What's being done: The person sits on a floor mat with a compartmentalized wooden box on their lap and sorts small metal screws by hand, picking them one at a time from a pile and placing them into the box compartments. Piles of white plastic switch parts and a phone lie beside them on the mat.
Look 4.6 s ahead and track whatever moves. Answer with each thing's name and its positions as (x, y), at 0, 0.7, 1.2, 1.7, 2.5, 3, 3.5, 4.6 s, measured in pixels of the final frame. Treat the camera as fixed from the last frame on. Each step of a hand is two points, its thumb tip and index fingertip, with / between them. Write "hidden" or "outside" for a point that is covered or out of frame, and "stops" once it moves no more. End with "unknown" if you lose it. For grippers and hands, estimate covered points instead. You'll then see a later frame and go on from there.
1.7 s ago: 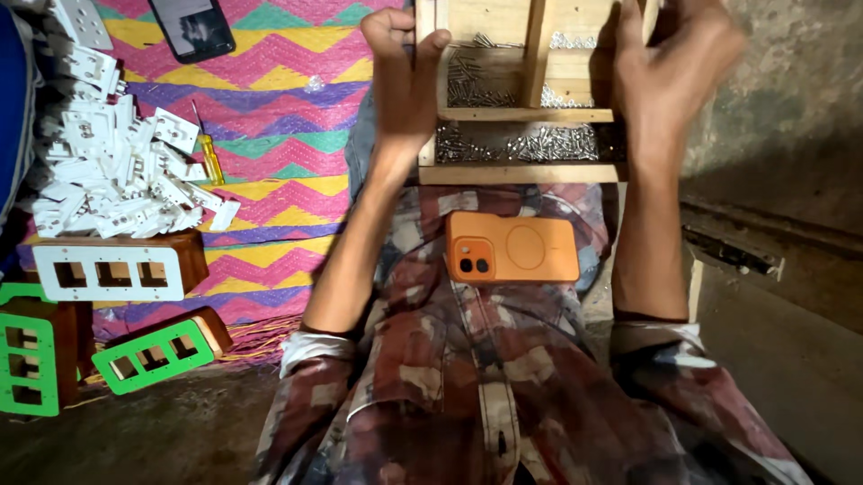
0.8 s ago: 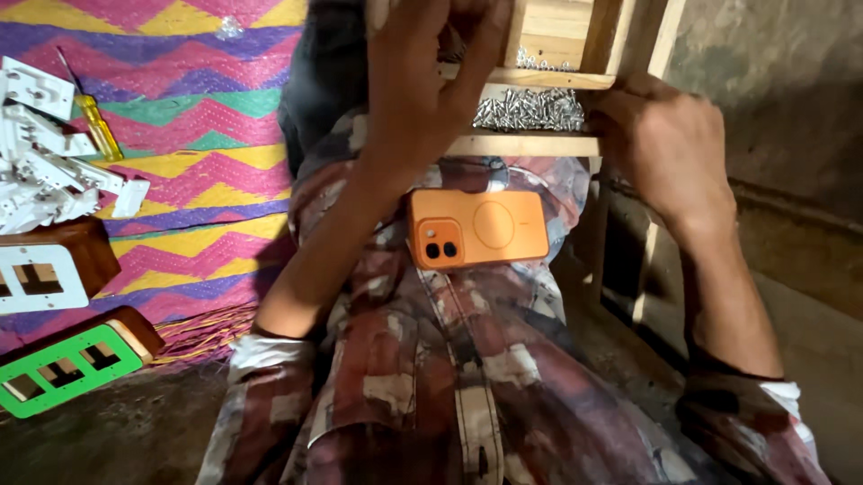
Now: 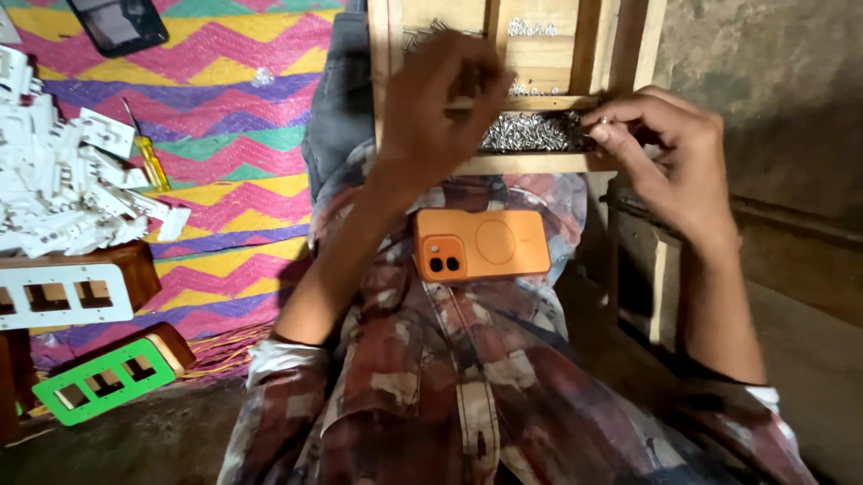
bunch of small metal screws: (600, 124) (519, 118) (567, 103) (524, 98) (520, 104) (520, 104) hidden (461, 124)
left hand: (509, 81)/(492, 71) (513, 143)/(520, 125) (549, 133)/(558, 131) (513, 101)/(509, 101) (517, 87)/(500, 116) (520, 97)/(504, 118) (507, 85)/(489, 120) (489, 84)/(467, 118)
right hand: (598, 124)/(595, 114) (518, 131)/(502, 117) (578, 86)/(570, 87) (534, 108)/(533, 97) (530, 107)/(532, 100) (529, 106)/(528, 102) (555, 95)/(548, 95) (604, 159)/(600, 152)

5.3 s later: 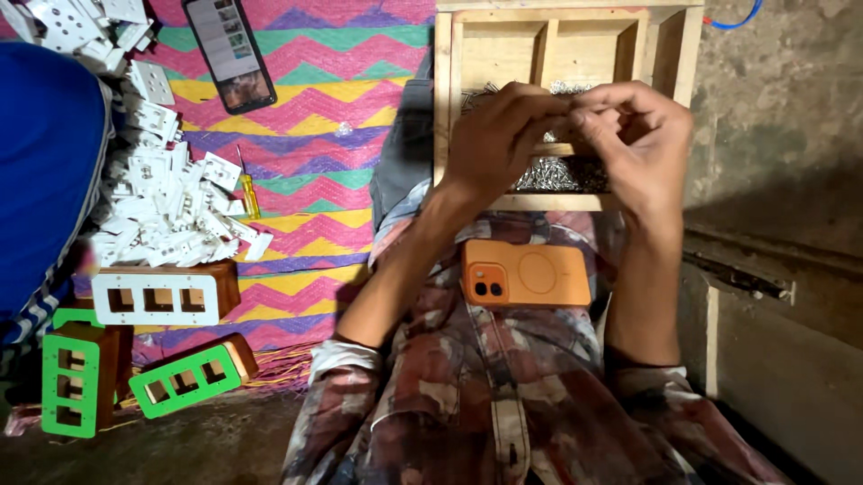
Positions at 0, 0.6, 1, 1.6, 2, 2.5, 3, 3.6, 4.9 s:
bunch of small metal screws: (566, 113) (544, 117) (554, 106) (543, 105) (536, 116) (532, 112) (528, 113) (517, 110) (489, 142)
left hand: (556, 118)/(562, 103) (552, 123)/(547, 106) (538, 118)/(545, 112) (521, 114)/(528, 114) (515, 118)/(529, 112) (511, 122)/(527, 111) (514, 128)/(526, 117) (516, 123)/(522, 117) (515, 118)/(515, 116)
right hand: (579, 113)/(583, 102) (556, 121)/(555, 110) (561, 110)/(574, 92) (564, 108)/(567, 86) (548, 120)/(540, 106) (547, 121)/(541, 109) (541, 128)/(540, 112) (557, 112)/(555, 100) (585, 111)/(583, 106)

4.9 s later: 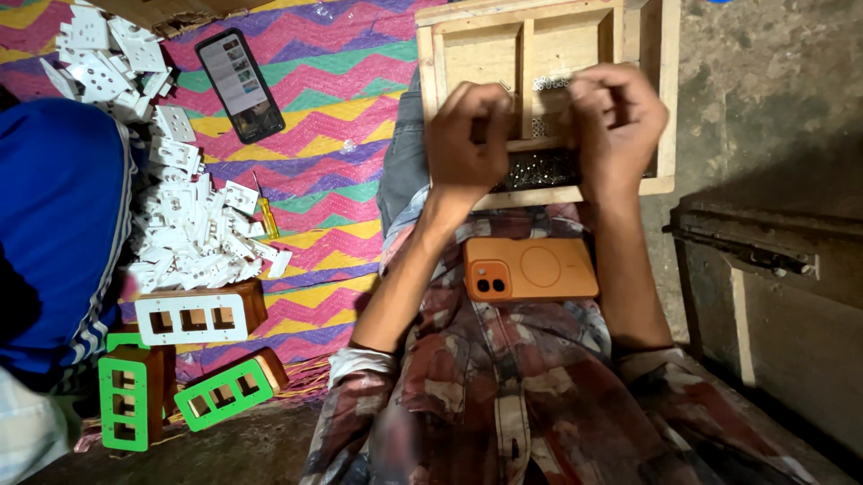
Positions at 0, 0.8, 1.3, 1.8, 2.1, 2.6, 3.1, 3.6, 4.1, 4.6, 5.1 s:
bunch of small metal screws: (481, 127) (454, 115) (455, 110) (497, 110) (507, 97) (487, 119) (472, 130) stops
left hand: (505, 100)/(504, 98) (475, 91)/(461, 81) (477, 88)/(468, 81) (521, 107)/(507, 85) (503, 104)/(506, 85) (509, 110)/(502, 103) (505, 107)/(498, 103) (497, 104)/(491, 102) (500, 109)/(495, 105) (496, 109)/(494, 110) (482, 97)/(487, 131)
right hand: (574, 85)/(572, 81) (581, 186)/(594, 182) (605, 171)/(607, 159) (564, 96)/(560, 87) (519, 85)/(530, 84) (512, 98)/(516, 92) (510, 98)/(504, 84) (512, 88)/(507, 69) (512, 93)/(503, 83) (513, 100)/(507, 94) (515, 101)/(512, 101)

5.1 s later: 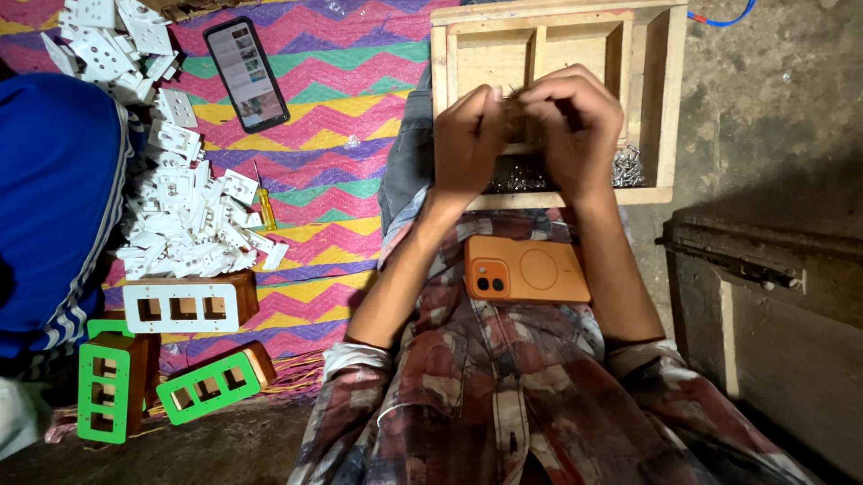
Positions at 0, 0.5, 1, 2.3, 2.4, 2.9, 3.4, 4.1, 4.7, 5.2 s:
bunch of small metal screws: (483, 123) (473, 117) (473, 114) (482, 116) (482, 116) (484, 115) (485, 117) (509, 113) (536, 90) (532, 91)
left hand: (495, 89)/(496, 124) (497, 79)/(476, 119) (497, 77)/(481, 113) (509, 76)/(487, 109) (509, 76)/(489, 109) (509, 76)/(490, 110) (510, 78)/(493, 112) (540, 104)/(530, 97) (533, 93)/(537, 80) (539, 98)/(532, 86)
right hand: (526, 95)/(524, 95) (648, 84)/(645, 87) (574, 182)/(593, 170) (584, 173)/(589, 167) (580, 182)/(586, 169) (561, 195)/(585, 179) (541, 193)/(571, 176) (580, 109)/(578, 110) (562, 83)/(558, 78) (558, 78)/(557, 72)

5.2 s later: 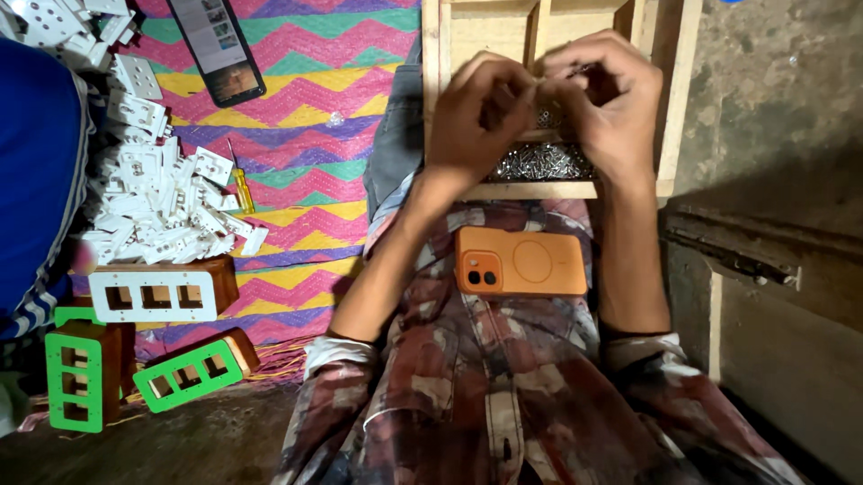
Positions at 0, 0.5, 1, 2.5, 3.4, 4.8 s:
bunch of small metal screws: (526, 86) (524, 82) (522, 77) (524, 82) (521, 90) (472, 112)
left hand: (533, 95)/(527, 81) (525, 85)/(515, 76) (520, 83)/(511, 74) (522, 89)/(513, 85) (518, 80)/(509, 99) (500, 69)/(482, 106)
right hand: (555, 72)/(554, 66) (545, 67)/(539, 55) (546, 66)/(538, 62) (540, 80)/(534, 71) (539, 82)/(532, 80) (526, 217)/(545, 181)

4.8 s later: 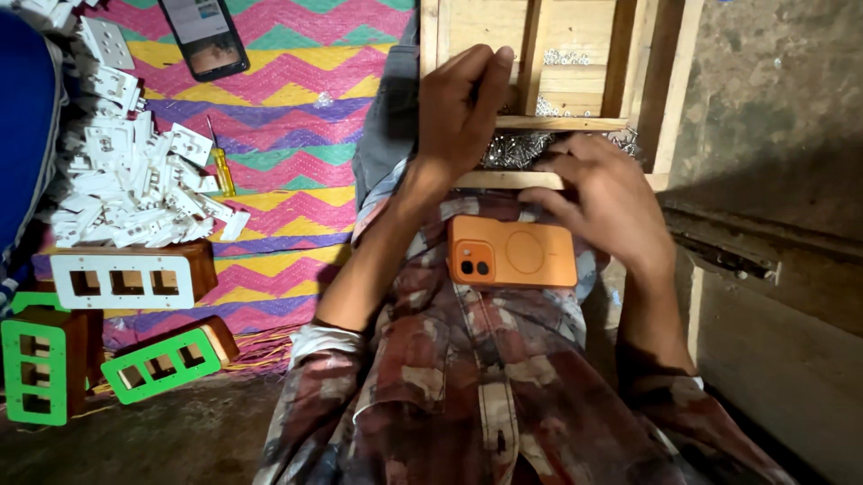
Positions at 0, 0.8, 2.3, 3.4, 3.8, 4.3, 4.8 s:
bunch of small metal screws: (475, 93) (476, 90) (533, 56) (521, 77) (516, 73) stops
left hand: (506, 49)/(485, 88) (508, 50)/(488, 88) (534, 83)/(536, 51) (530, 87)/(527, 77) (512, 82)/(510, 82) (519, 79)/(514, 75) (521, 74)/(516, 71)
right hand: (523, 204)/(543, 168) (563, 153)/(556, 142) (542, 56)/(551, 48) (537, 70)/(540, 65) (529, 76)/(532, 52) (534, 75)/(533, 56) (530, 71)/(527, 50)

